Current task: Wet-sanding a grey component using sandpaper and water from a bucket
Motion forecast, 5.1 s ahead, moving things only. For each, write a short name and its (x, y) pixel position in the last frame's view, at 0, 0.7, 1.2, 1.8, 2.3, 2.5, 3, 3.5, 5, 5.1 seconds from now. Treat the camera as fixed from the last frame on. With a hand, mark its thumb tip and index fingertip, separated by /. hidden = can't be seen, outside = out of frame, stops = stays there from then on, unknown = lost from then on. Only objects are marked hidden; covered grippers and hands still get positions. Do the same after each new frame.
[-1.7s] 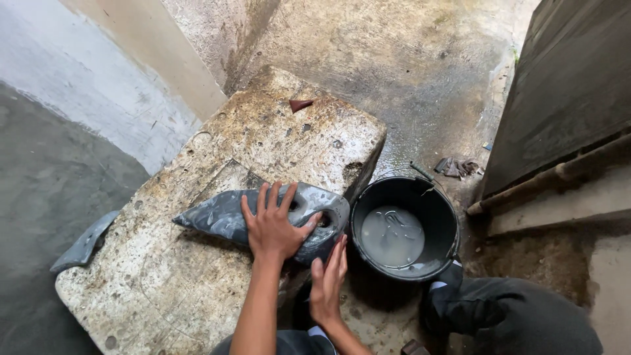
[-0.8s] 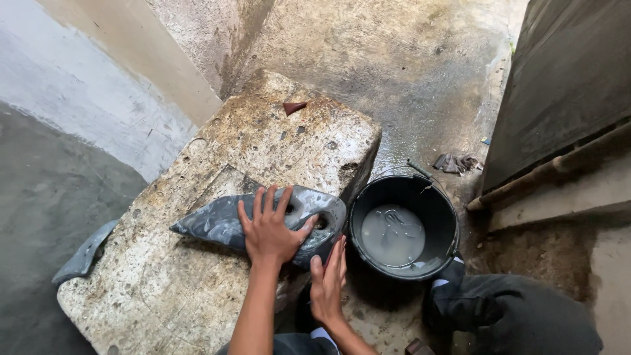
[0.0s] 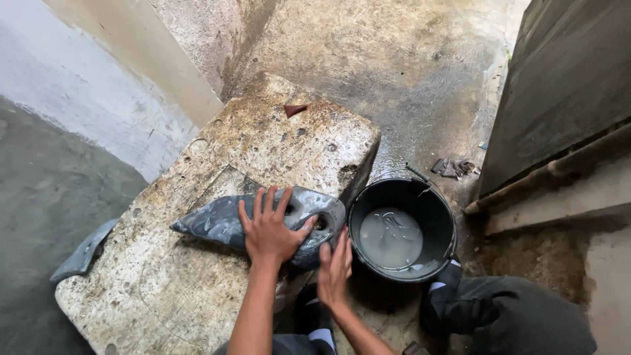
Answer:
right hand: (326, 248)/(343, 231) (336, 232)/(344, 222) (339, 227)/(343, 218) (338, 239)/(341, 228) (321, 265)/(335, 245) (334, 234)/(344, 223) (335, 227)/(342, 220) (332, 226)/(343, 216) (314, 277)/(329, 247) (317, 267)/(331, 239)

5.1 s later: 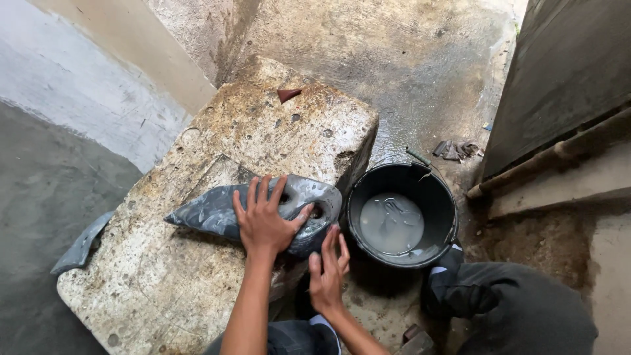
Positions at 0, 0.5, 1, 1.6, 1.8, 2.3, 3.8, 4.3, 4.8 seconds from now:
small grey sandpaper piece: (335, 225) (340, 214) (341, 210) (349, 193) (336, 225) (335, 226) hidden (343, 211) (345, 201)
right hand: (314, 258)/(329, 229) (315, 241)/(333, 214) (318, 238)/(339, 211) (332, 217)/(347, 194) (317, 261)/(334, 231) (317, 264)/(330, 235) unknown

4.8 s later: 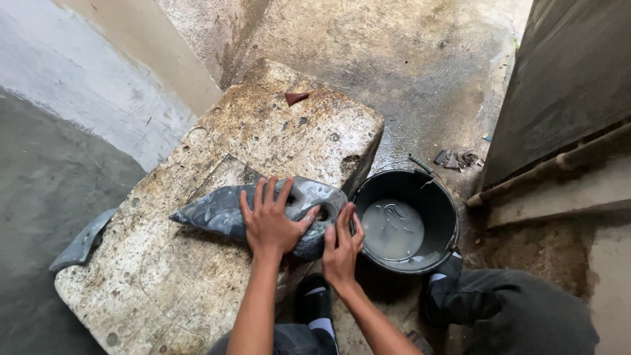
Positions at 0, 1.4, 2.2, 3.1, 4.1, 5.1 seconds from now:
small grey sandpaper piece: (348, 205) (343, 201) (336, 233) (336, 235) (340, 226) (348, 207)
right hand: (328, 230)/(342, 207) (328, 232)/(340, 205) (318, 264)/(330, 235) (310, 271)/(327, 240) (319, 252)/(337, 225) (328, 234)/(344, 212)

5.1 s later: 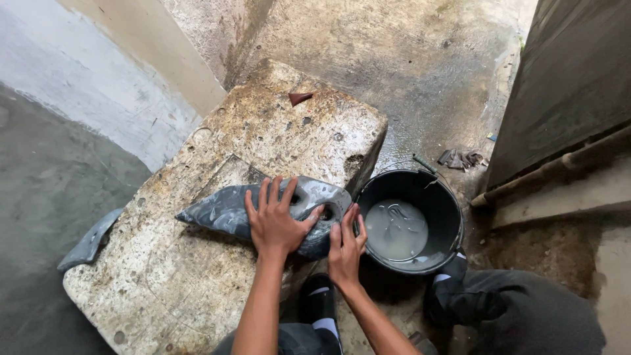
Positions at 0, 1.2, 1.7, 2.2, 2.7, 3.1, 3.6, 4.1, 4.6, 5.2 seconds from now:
small grey sandpaper piece: (352, 206) (341, 228) (345, 227) (351, 215) (355, 201) (349, 217) (351, 206) (353, 199) (353, 202) (347, 219)
right hand: (332, 233)/(347, 211) (318, 257)/(336, 230) (322, 251)/(340, 227) (329, 235)/(345, 214) (334, 224)/(350, 204) (326, 239)/(345, 216) (329, 228)/(346, 206) (331, 226)/(348, 202) (334, 227)/(348, 207) (329, 245)/(343, 222)

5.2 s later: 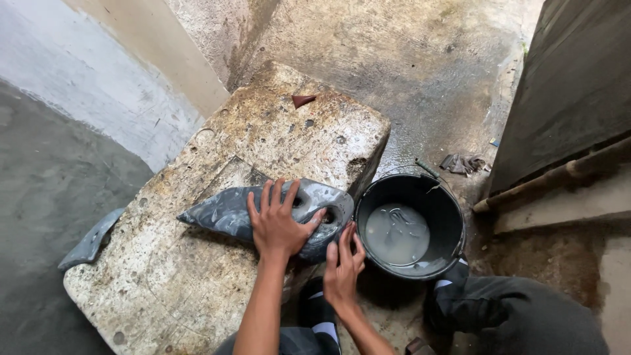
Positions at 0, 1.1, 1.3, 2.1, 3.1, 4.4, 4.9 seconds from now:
small grey sandpaper piece: (349, 224) (345, 230) (357, 202) (353, 220) hidden (352, 217) (354, 215)
right hand: (330, 250)/(345, 227) (327, 258)/(342, 231) (337, 230)/(352, 206) (336, 243)/(351, 222) (341, 231)/(351, 218) (330, 238)/(347, 221) (331, 240)/(351, 219)

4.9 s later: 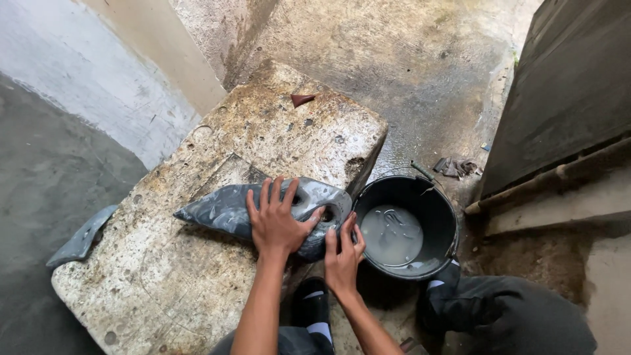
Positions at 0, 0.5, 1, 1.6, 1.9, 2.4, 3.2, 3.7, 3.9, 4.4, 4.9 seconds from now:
small grey sandpaper piece: (350, 214) (343, 226) (340, 231) (339, 230) (339, 232) (337, 233) (342, 228) (337, 233) (346, 219) (346, 219) (344, 226)
right hand: (327, 238)/(347, 218) (317, 254)/(338, 229) (315, 262)/(333, 237) (315, 260)/(334, 235) (314, 266)/(332, 239) (313, 269)/(329, 241) (321, 261)/(336, 235) (314, 271)/(330, 242) (324, 249)/(339, 224) (323, 247)/(341, 221) (320, 255)/(338, 229)

